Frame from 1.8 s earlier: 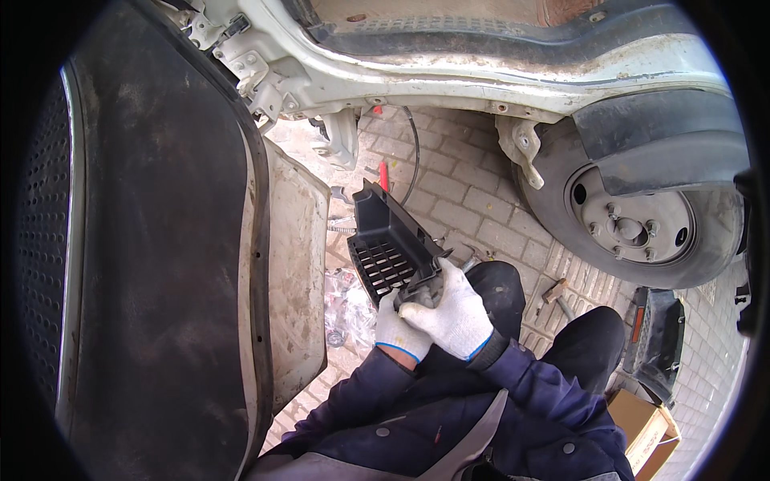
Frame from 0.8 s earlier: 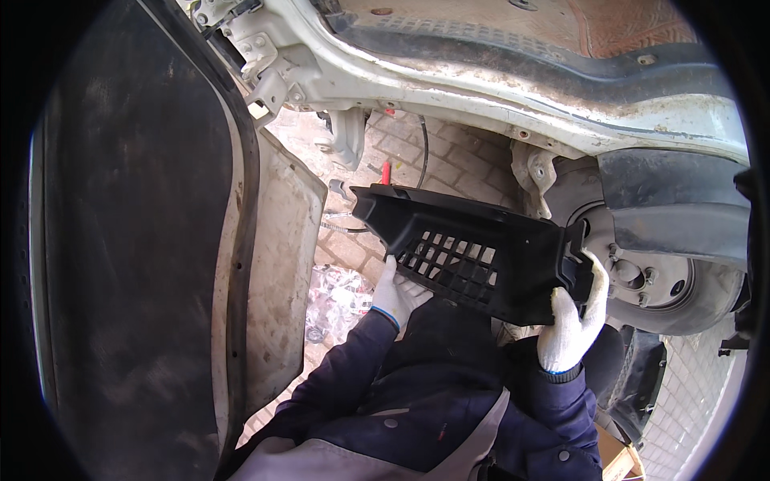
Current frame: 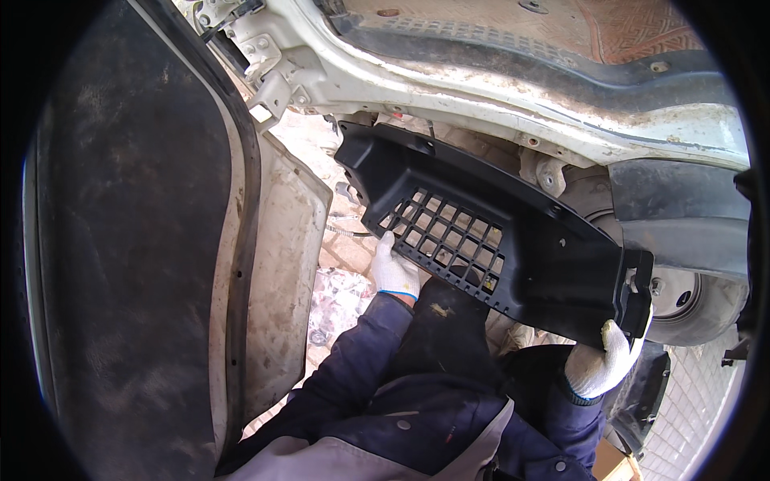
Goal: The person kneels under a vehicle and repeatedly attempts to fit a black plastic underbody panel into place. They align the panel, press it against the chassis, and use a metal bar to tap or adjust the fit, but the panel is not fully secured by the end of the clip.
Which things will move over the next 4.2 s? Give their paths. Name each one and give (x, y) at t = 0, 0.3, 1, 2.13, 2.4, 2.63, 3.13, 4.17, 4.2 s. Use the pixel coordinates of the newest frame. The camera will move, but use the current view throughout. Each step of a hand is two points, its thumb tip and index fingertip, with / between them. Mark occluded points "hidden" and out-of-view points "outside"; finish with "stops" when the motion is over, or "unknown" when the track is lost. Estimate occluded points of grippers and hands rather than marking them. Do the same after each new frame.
black plastic step panel with grid: (484, 228) (469, 218) (474, 201) (479, 203) (477, 204) (475, 204) (473, 204) (479, 213) (479, 214)
left hand: (387, 233)/(394, 221) (371, 224)/(381, 214) (362, 212)/(376, 201) (360, 200)/(376, 193) (359, 201)/(374, 192) (358, 201)/(374, 192) (355, 202)/(373, 195) (354, 209)/(372, 202) (353, 210)/(372, 203)
right hand: (612, 330)/(636, 280) (604, 311)/(627, 266) (578, 270)/(592, 245) (569, 266)/(571, 245) (570, 259)/(566, 246) (565, 259)/(568, 241) (564, 261)/(577, 233) (572, 275)/(580, 264) (571, 276)/(579, 266)

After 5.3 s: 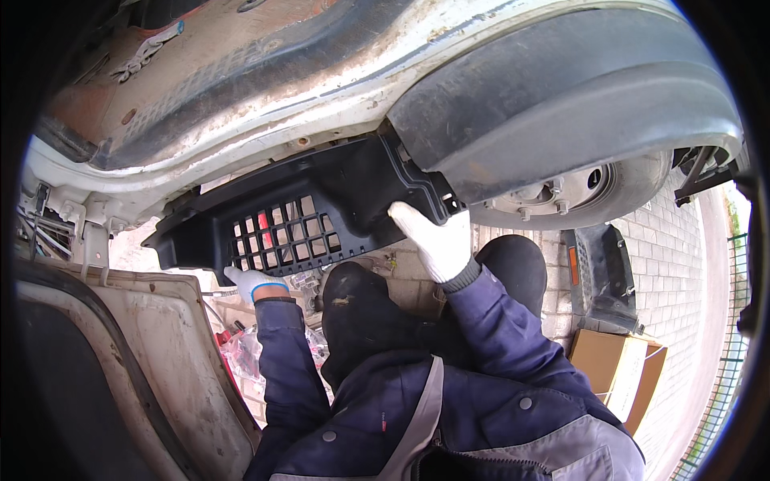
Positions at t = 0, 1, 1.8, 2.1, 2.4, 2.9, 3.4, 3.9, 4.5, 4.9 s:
black plastic step panel with grid: (315, 207) (311, 206) (299, 206) (300, 209) (299, 211) (300, 210) (296, 207) (301, 207) (310, 207) (311, 205)
left hand: (223, 264)/(240, 251) (225, 270)/(239, 250) (220, 275)/(232, 251) (223, 275)/(236, 251) (227, 278)/(237, 255) (232, 278)/(238, 253) (224, 278)/(231, 255) stops
right hand: (392, 216)/(395, 193) (399, 208)/(406, 180) (405, 204)/(416, 170) (408, 213)/(409, 183) (410, 215)/(407, 180) (421, 221)/(422, 210) (437, 231)/(446, 175) (428, 230)/(438, 172) (412, 215)/(428, 179) (411, 220)/(418, 193)

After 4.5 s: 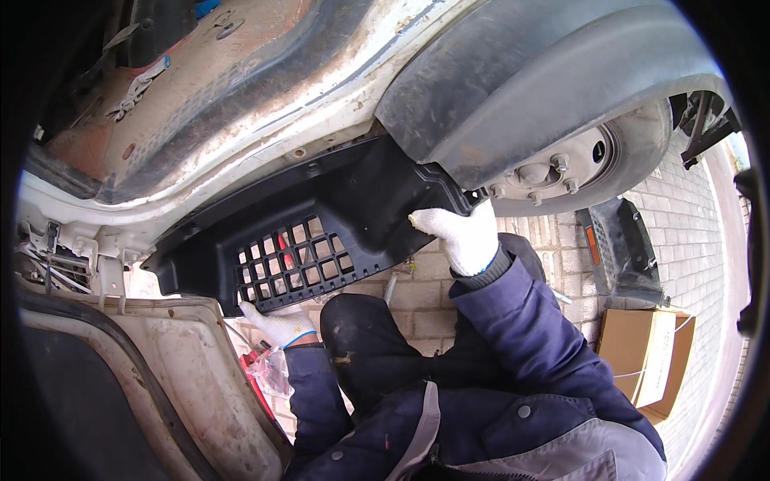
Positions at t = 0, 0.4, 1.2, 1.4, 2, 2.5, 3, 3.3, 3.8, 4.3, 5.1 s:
black plastic step panel with grid: (318, 219) (318, 217) (309, 223) (309, 219) (325, 187) (327, 197) (326, 193) (322, 192) (329, 202) (326, 205) (319, 216)
left hand: (241, 303)/(247, 276) (243, 303)/(249, 277) (412, 258)/(344, 226) (417, 214)/(345, 181) (374, 232)/(307, 230) (375, 236)/(314, 240) (376, 236)/(318, 239) (373, 236)/(315, 240) (369, 239)/(315, 245) (366, 240)/(317, 246) (363, 244)/(325, 246)
right hand: (417, 213)/(429, 175) (416, 218)/(420, 190) (399, 205)/(405, 203) (394, 204)/(396, 201) (417, 233)/(394, 205) (396, 226)/(390, 203) (399, 217)/(383, 178) (399, 223)/(380, 180) (404, 234)/(388, 157) (399, 241)/(381, 162) (395, 240)/(365, 154)

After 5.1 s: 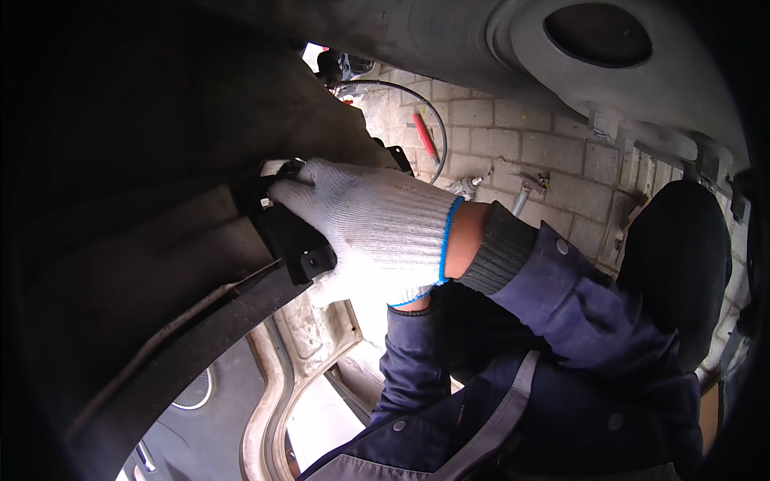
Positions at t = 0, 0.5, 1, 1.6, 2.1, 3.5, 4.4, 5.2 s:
black plastic step panel with grid: (289, 234) (295, 220) (333, 215) (335, 213) (335, 213) (371, 187) (373, 158) (361, 172)
left hand: (392, 208)/(364, 205) (380, 213)/(355, 209) (365, 208)/(342, 205) (368, 209)/(339, 204) (364, 211)/(336, 207) (401, 213)/(332, 206) (392, 187)/(422, 173) (394, 189)/(425, 180)
right hand: (322, 268)/(289, 190) (335, 241)/(340, 219) (410, 144)/(411, 150) (419, 161)/(400, 177) (405, 177)/(401, 189) (414, 169)/(409, 182) (437, 184)/(432, 163) (394, 204)/(367, 200)

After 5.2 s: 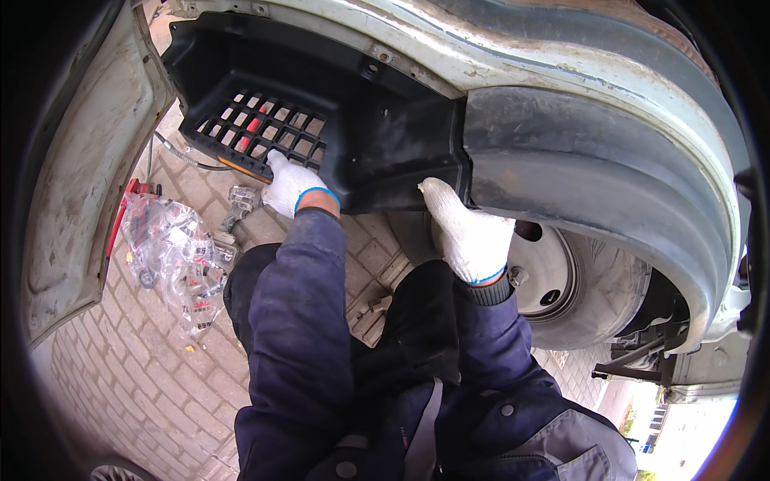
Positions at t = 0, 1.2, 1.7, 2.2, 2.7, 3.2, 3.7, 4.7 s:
left hand: (270, 150)/(285, 168) (266, 153)/(286, 167) (269, 155)/(288, 162) (272, 152)/(281, 167) (273, 149)/(281, 163) (276, 151)/(282, 179) (280, 152)/(288, 179) (281, 163)/(293, 177)
right hand: (424, 196)/(425, 178) (423, 214)/(402, 188) (437, 224)/(409, 204) (429, 227)/(420, 199) (376, 219)/(386, 193) (399, 209)/(403, 195) (418, 220)/(427, 191) (409, 237)/(426, 199)

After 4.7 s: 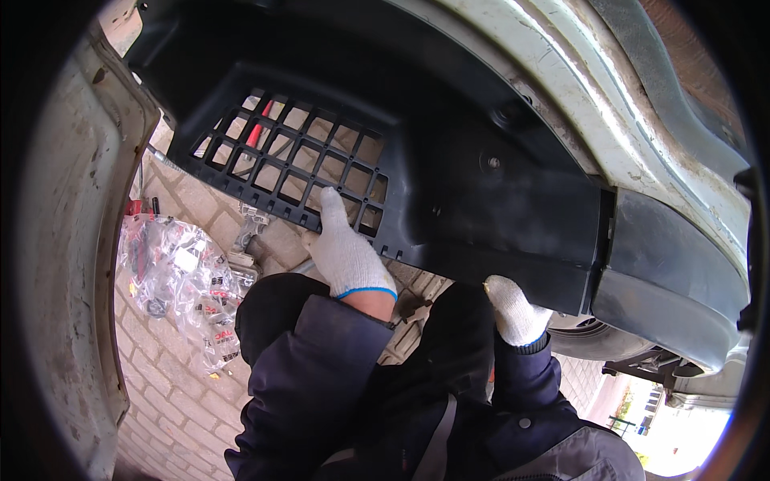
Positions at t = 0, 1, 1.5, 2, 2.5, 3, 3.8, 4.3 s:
black plastic step panel with grid: (387, 147) (385, 159) (382, 157) (391, 150) (388, 146) (370, 137) (284, 109) (283, 110)
left hand: (320, 193)/(328, 199) (343, 220)/(336, 216) (344, 223)/(327, 211) (344, 213)/(333, 203) (330, 204)/(349, 191) (335, 185)/(347, 174) (308, 156)/(315, 163) (308, 156)/(315, 160)
right hand: (482, 290)/(507, 252) (482, 309)/(484, 287) (489, 302)/(492, 276) (486, 306)/(489, 288) (484, 275)/(488, 261) (438, 265)/(440, 220) (391, 274)/(386, 247) (390, 289)/(377, 275)

